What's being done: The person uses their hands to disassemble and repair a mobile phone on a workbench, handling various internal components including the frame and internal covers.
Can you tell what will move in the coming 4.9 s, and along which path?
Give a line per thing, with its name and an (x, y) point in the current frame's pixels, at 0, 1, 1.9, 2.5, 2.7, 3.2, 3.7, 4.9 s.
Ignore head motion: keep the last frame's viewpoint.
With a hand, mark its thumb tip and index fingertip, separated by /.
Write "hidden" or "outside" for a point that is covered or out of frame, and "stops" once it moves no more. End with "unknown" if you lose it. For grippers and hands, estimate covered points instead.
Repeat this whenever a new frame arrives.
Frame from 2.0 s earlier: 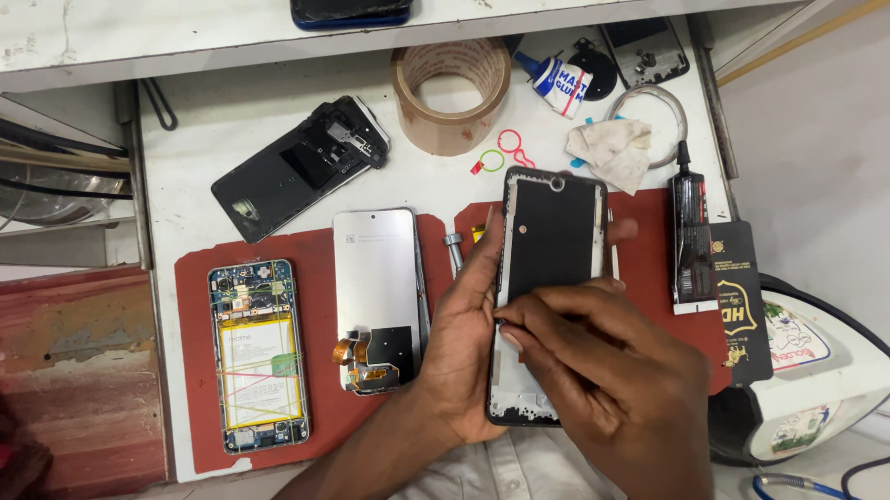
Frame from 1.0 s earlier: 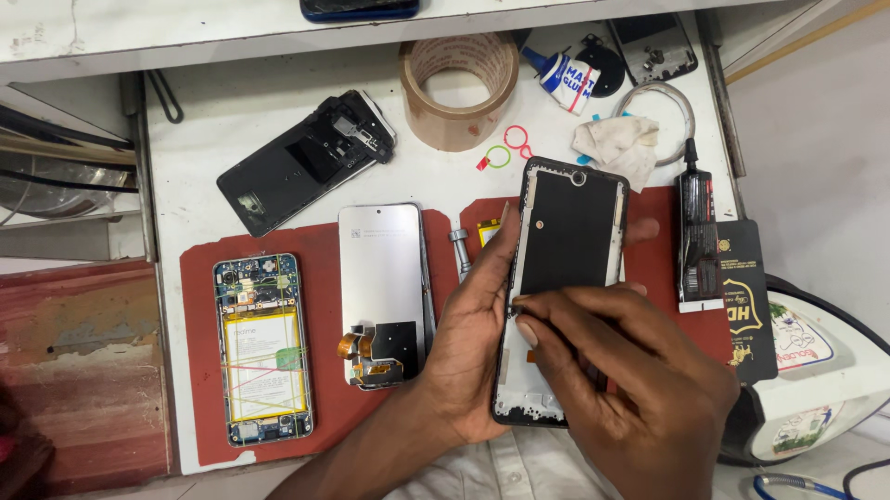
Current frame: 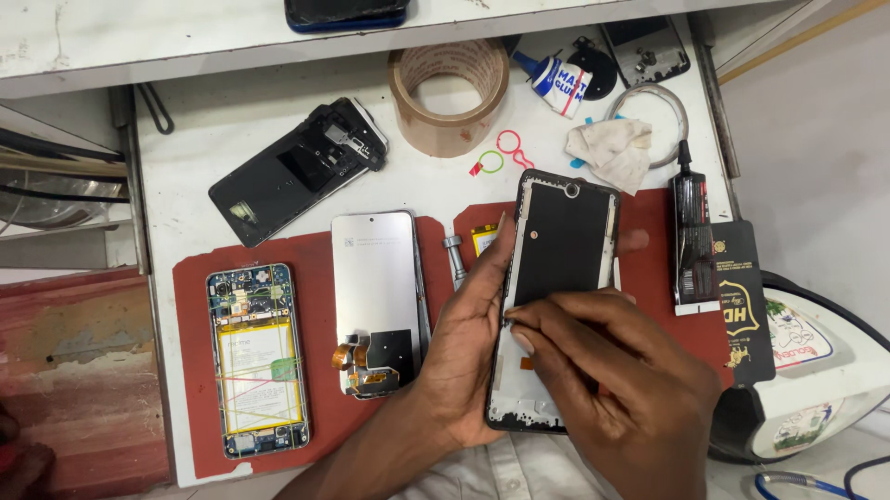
silver and black phone midframe: (553, 301) (556, 305) (552, 303) (531, 299) (535, 293) (524, 300) (521, 295) (542, 290)
small metal scraper blade: (508, 321) (508, 332) (503, 335) (484, 351) (491, 328) (480, 362) hidden (495, 339)
left hand: (495, 233)/(578, 243) (494, 236)/(569, 249) (494, 228)/(587, 243) (476, 236)/(547, 242) (477, 241)/(544, 226) (469, 234)/(557, 227) (460, 212)/(585, 227) (486, 223)/(586, 202)
right hand: (526, 333)/(536, 300) (527, 343)/(537, 310) (524, 345)/(532, 312) (500, 353)/(500, 330) (507, 335)/(513, 307) (495, 373)/(494, 347) (497, 382)/(484, 362) (512, 354)/(523, 320)

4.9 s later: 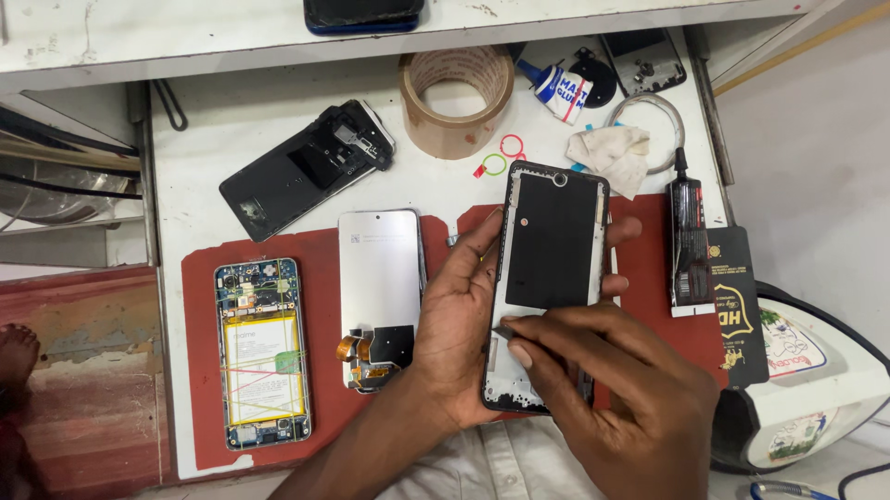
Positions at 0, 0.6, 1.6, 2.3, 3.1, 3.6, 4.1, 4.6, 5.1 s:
silver and black phone midframe: (548, 287) (549, 289) (539, 297) (543, 298) (542, 292) (549, 293) (562, 293) (562, 299) (550, 287)
small metal scraper blade: (502, 333) (506, 332) (497, 344) (498, 362) (500, 336) (506, 355) (517, 358) (512, 387) (508, 373)
left hand: (494, 222)/(591, 203) (497, 218)/(592, 202) (486, 217)/(576, 220) (483, 218)/(585, 217) (481, 216)/(577, 213) (485, 216)/(583, 207) (494, 215)/(600, 206) (496, 216)/(602, 210) (482, 206)/(583, 199)
right hand: (518, 348)/(530, 316) (521, 347)/(530, 315) (516, 356)/(518, 325) (505, 373)/(510, 340) (518, 352)/(523, 322) (521, 366)/(526, 334) (527, 368)/(536, 339) (525, 402)/(522, 369) (526, 383)/(522, 354)

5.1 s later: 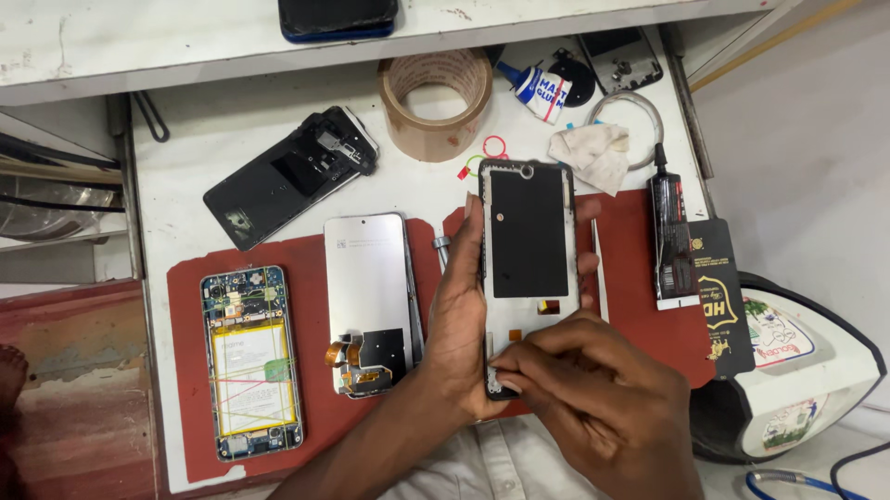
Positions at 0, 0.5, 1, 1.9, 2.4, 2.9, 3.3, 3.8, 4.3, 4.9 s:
silver and black phone midframe: (531, 282) (534, 283) (532, 287) (561, 287) (833, 254) (680, 252) (621, 258) (599, 247) (597, 257) (602, 266)
small metal scraper blade: (494, 369) (495, 367) hidden hidden hidden hidden hidden hidden (639, 224) (697, 288)
left hand: (461, 206)/(559, 194) (466, 208)/(562, 196) (469, 212)/(578, 210) (506, 226)/(608, 203) (645, 453)/(693, 410) (648, 471)/(583, 232) (655, 459)/(565, 200) (612, 395)/(545, 195) (595, 382)/(556, 239) (579, 407)/(508, 258)
right hand: (511, 378)/(506, 350) (508, 376)/(508, 348) (514, 408)/(508, 383) (601, 374)/(594, 357) (861, 369)/(833, 315) (713, 349)/(681, 350) (605, 367)/(614, 364) (676, 280)/(672, 269) (650, 232)/(677, 207) (732, 280)/(741, 263)

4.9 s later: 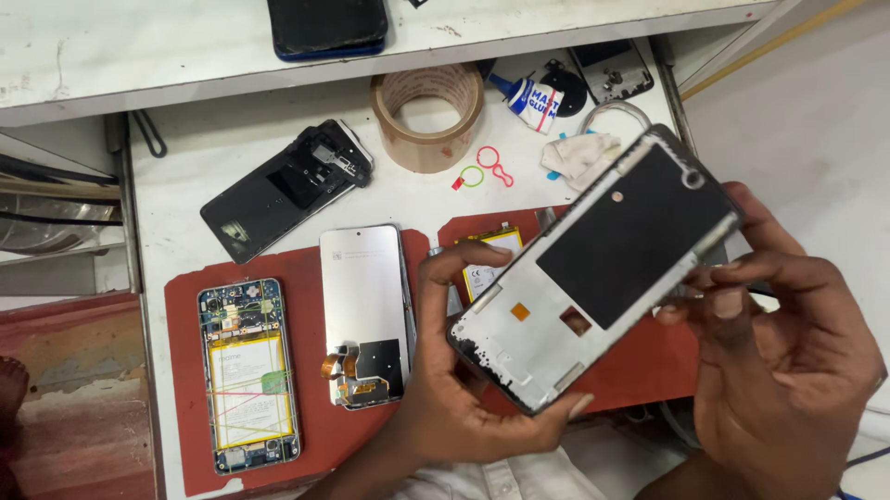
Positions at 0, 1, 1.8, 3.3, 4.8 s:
silver and black phone midframe: (597, 269) (627, 293) (628, 301) (586, 303) (518, 387)
small metal scraper blade: (691, 290) (732, 305) (735, 305) (550, 302) (525, 317)
left hand: (576, 411)/(504, 263) (572, 455)/(514, 260) (584, 476)/(523, 262) (589, 414)/(554, 243) (560, 462)/(543, 289)
right hand: (725, 283)/(735, 265) (759, 317)/(759, 311) (761, 314)/(761, 309) (570, 318)/(587, 286) (537, 320)/(557, 289)

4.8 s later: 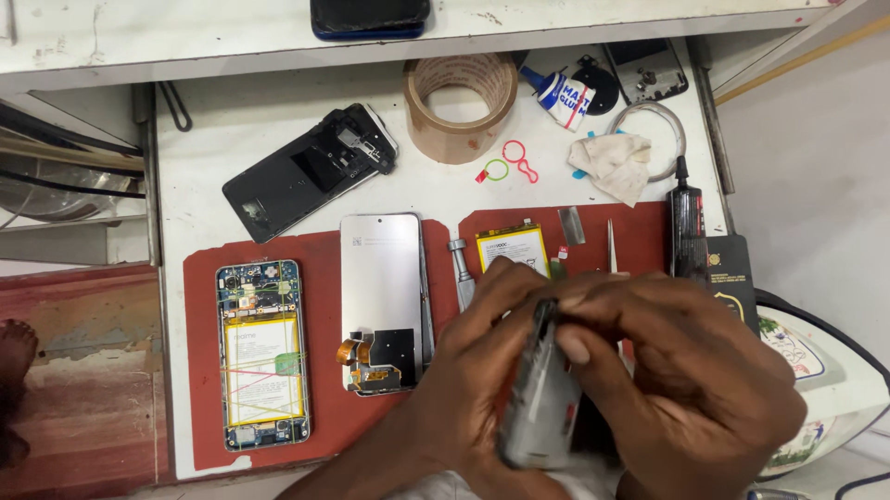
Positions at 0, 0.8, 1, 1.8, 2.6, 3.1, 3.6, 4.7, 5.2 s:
silver and black phone midframe: (545, 389) (521, 340) (515, 330) (525, 336) (527, 341) (527, 338) (522, 334) (545, 332) (539, 328)
small metal scraper blade: (555, 318) hidden hidden hidden hidden hidden hidden (541, 269) (527, 258)
left hand: (586, 468)/(576, 291) (418, 305)/(547, 227) (490, 333)/(464, 277) (440, 320)/(521, 261) (494, 345)/(455, 304) (498, 344)/(459, 302) (466, 314)/(547, 311) (452, 264)/(535, 233) (459, 278)/(527, 233)
right hand: (567, 322)/(591, 292) (551, 255)/(578, 240) (545, 248)/(566, 231) (550, 251)/(571, 233) (554, 255)/(572, 247) (537, 261)/(557, 254) (536, 278)/(558, 268) (552, 285)/(570, 248) (534, 276)/(555, 251)

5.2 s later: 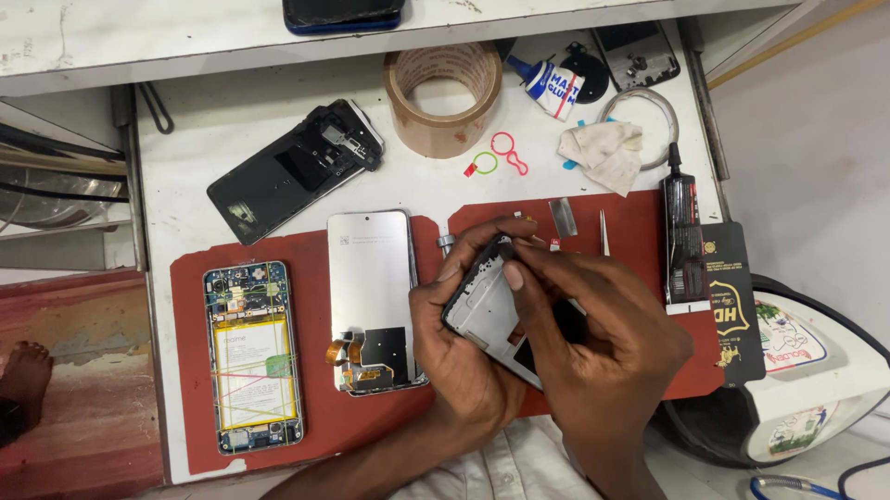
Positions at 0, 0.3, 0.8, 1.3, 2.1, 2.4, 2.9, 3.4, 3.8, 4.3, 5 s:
small metal scraper blade: (508, 254) (506, 253) (483, 274) (483, 286) (504, 265) (500, 265) (485, 276) (503, 265) (502, 258) (507, 259) (508, 253)
left hand: (441, 276)/(509, 228) (440, 276)/(505, 231) (457, 271)/(510, 241) (459, 270)/(509, 246) (463, 275)/(519, 245) (465, 275)/(517, 244) (462, 273)/(510, 246) (463, 278)/(514, 242) (466, 276)/(520, 239) (465, 279)/(513, 240) (470, 274)/(527, 239)
right hand: (515, 273)/(536, 246) (516, 270)/(534, 246) (496, 291)/(502, 262) (497, 298)/(500, 276) (514, 285)/(529, 258) (508, 278)/(521, 254) (496, 290)/(503, 263) (512, 281)/(522, 258) (510, 274)/(525, 249) (514, 275)/(529, 250) (515, 266)/(528, 244)

